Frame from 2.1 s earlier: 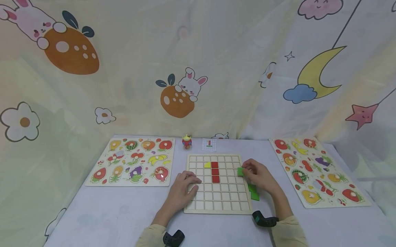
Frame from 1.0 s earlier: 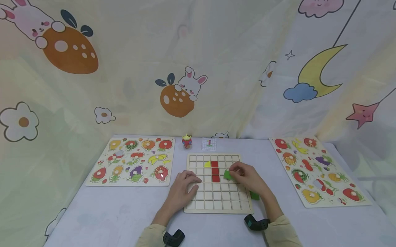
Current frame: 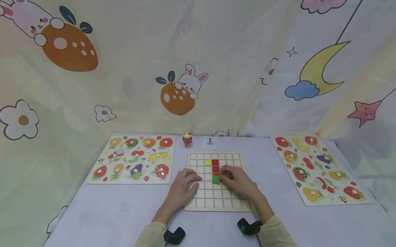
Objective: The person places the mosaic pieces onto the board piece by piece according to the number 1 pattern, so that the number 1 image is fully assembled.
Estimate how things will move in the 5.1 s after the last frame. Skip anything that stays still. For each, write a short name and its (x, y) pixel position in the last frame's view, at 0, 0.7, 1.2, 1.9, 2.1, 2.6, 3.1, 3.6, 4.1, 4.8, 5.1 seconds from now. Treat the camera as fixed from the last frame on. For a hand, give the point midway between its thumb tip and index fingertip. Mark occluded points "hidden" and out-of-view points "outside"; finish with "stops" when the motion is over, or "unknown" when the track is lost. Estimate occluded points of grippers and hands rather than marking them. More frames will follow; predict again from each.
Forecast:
green square mosaic tile: (217, 179) (210, 185) stops
green square mosaic tile: (253, 186) (253, 186) (253, 186) (253, 186) (253, 186) (253, 186) (253, 186) (253, 186) (253, 176) (253, 172) (254, 173)
right hand: (219, 178) (213, 182) (211, 184) (211, 183) (214, 181) (226, 176) (240, 174) (253, 179) (254, 176) stops

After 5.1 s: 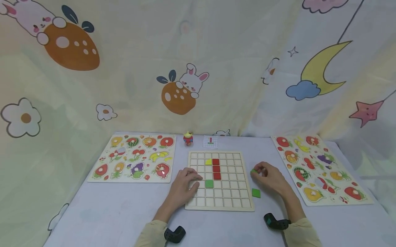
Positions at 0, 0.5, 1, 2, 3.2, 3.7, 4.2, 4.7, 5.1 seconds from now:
green square mosaic tile: (254, 172) (243, 173) (232, 175) (219, 182) stops
right hand: (255, 173) (244, 174) (232, 177) (218, 184) (219, 185) (238, 180) (256, 187) (256, 195) (257, 196)

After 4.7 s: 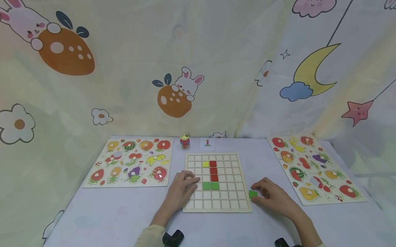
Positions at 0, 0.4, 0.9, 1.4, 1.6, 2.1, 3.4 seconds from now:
green square mosaic tile: (253, 194) (254, 194) (254, 193) (251, 189) (247, 187) (237, 186) (224, 186)
right hand: (254, 196) (255, 197) (254, 195) (251, 191) (247, 190) (238, 188) (225, 188)

